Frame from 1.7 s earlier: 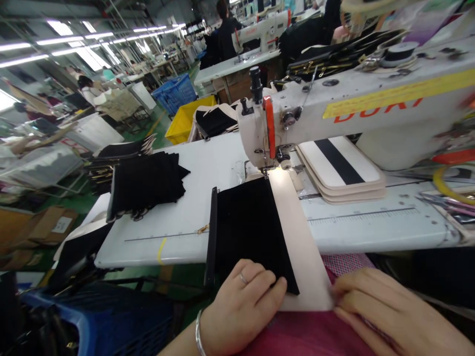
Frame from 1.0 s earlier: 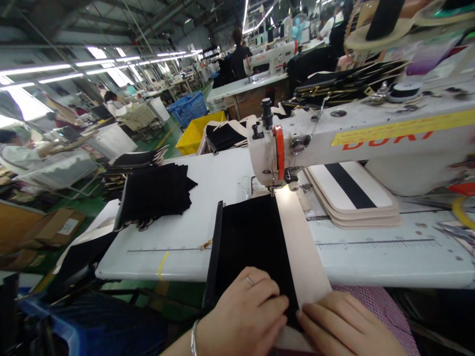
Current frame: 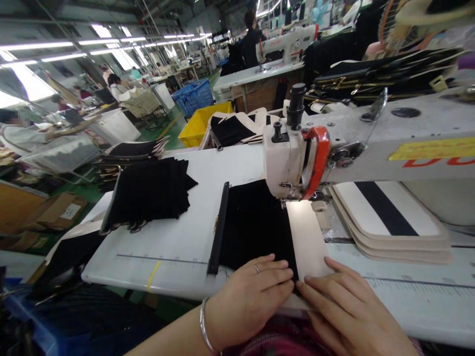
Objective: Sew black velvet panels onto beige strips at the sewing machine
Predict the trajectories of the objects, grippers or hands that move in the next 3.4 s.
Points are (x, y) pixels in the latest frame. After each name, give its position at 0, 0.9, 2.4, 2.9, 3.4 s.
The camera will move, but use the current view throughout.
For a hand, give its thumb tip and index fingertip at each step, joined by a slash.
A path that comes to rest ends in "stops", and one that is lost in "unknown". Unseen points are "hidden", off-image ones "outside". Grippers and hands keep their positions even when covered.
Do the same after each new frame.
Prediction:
black velvet panel with zipper: (252, 227) (249, 186) (253, 166) (169, 203) (63, 250)
beige rounded strip: (306, 237) (298, 208) (273, 169) (177, 197) (54, 233)
beige rounded strip with striped face: (384, 210) (384, 210) hidden hidden (376, 204)
left hand: (286, 298)/(298, 289) (279, 230)/(287, 228) (233, 175)/(227, 179) unknown
right hand: (310, 306)/(298, 289) (296, 244)/(289, 227) unknown

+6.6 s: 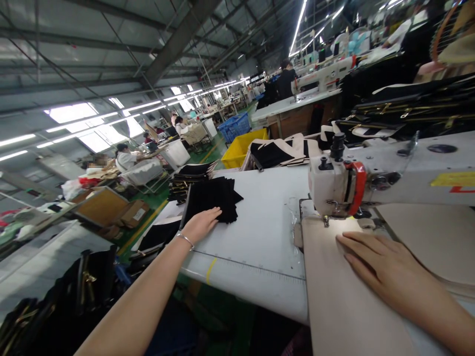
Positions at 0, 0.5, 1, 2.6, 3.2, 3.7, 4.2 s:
beige rounded strip with striped face: (353, 292) (349, 300) (359, 310) (378, 324) (361, 302) (364, 295) (357, 264)
black velvet panel with zipper: (210, 201) (275, 250) (283, 290) (308, 294) (301, 280) (300, 270) (294, 237)
left hand: (218, 220)/(223, 211) (279, 272)/(283, 262) (294, 226)/(292, 221) (324, 241)/(332, 236) outside (340, 309)/(353, 287) (334, 309)/(348, 305)
right hand: (348, 261)/(340, 239) (341, 259)/(332, 236) (343, 257)/(332, 237) (342, 265)/(335, 239) outside/(366, 354) outside/(363, 349) (356, 324)/(344, 301)

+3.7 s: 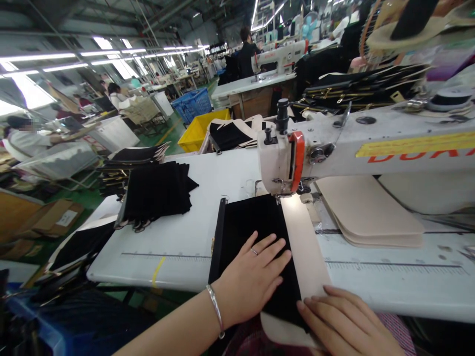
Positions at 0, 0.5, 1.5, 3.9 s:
beige rounded strip with striped face: (304, 259) (302, 235) (296, 209) (75, 232)
black velvet panel with zipper: (252, 252) (250, 221) (247, 187) (50, 266)
left hand: (284, 280)/(295, 257) (279, 281)/(291, 274) (272, 223)/(282, 222) unknown
right hand: (313, 337)/(300, 308) (296, 289)/(288, 272) (290, 240)/(285, 224) (344, 226)/(356, 196)

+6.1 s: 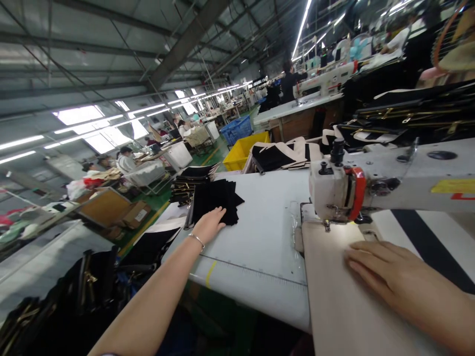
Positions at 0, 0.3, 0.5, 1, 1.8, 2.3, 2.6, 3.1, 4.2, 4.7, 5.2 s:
beige rounded strip: (353, 295) (354, 295) (354, 301) (356, 319) (377, 325) (378, 321) (375, 321) (379, 320) (370, 302) (361, 269) (355, 249)
black velvet panel with zipper: (214, 201) (214, 201) (216, 201) (275, 264) (304, 302) (308, 298) (311, 296) (310, 302) (305, 278) (302, 246) (300, 224)
beige rounded strip with striped face: (427, 242) (427, 242) (427, 242) (427, 242) (427, 242) (427, 242) (427, 242) (448, 242) (459, 247) stops
left hand: (222, 222)/(226, 210) (216, 217)/(222, 209) (216, 211)/(222, 201) (290, 220)/(286, 215) (322, 237)/(320, 238) (323, 235)/(324, 233) (327, 245)/(333, 238) (325, 246)/(331, 237) (345, 323)/(358, 299) (339, 326)/(355, 322) (332, 288)/(343, 286)
right hand: (353, 268)/(342, 251) (349, 261)/(337, 240) (350, 259)/(337, 239) (345, 258)/(332, 240) (346, 258)/(335, 237) (341, 263)/(335, 236) (342, 262)/(335, 236) (413, 253)/(400, 229) unknown

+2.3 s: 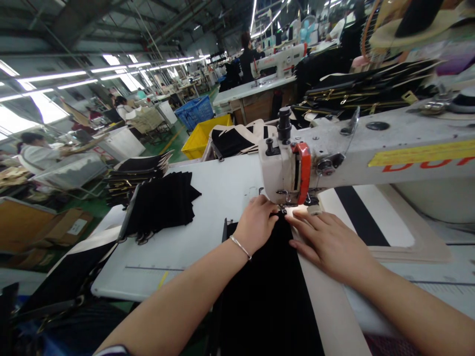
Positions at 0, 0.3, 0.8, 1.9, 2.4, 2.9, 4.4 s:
beige rounded strip: (323, 292) (321, 292) (324, 292) (317, 277) (310, 247) (305, 229) (296, 209)
black velvet panel with zipper: (263, 292) (266, 289) (267, 294) (259, 274) (255, 239) (254, 214) (248, 182)
beige rounded strip with striped face: (361, 216) (361, 216) (371, 210) (378, 212) stops
left hand: (278, 219)/(280, 217) (281, 229)/(287, 221) (280, 230)/(286, 220) (297, 305)/(307, 277) (292, 311)/(305, 300) (287, 272)/(296, 266) (273, 217)/(284, 215)
right hand: (294, 244)/(288, 218) (294, 243)/(288, 218) (347, 222)/(338, 202) unknown

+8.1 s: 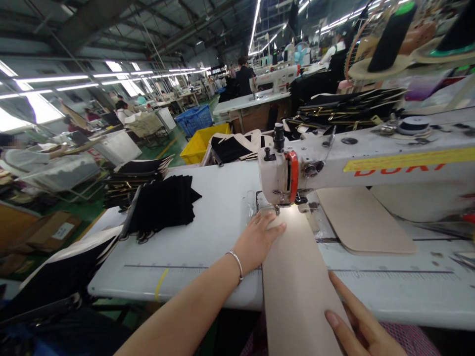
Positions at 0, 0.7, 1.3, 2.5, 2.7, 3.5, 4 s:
beige rounded strip with striped face: (301, 285) (300, 285) (300, 285) (315, 288) (314, 288) (313, 289) (306, 267)
black velvet panel with zipper: (162, 203) (159, 204) (224, 252) (262, 286) (262, 286) (261, 285) (259, 262)
left hand: (274, 236)/(287, 227) (172, 225)/(177, 215) (232, 221)/(233, 212) (274, 217)/(273, 218) (274, 215)/(273, 217) (275, 232)/(282, 223) (276, 350)/(294, 329)

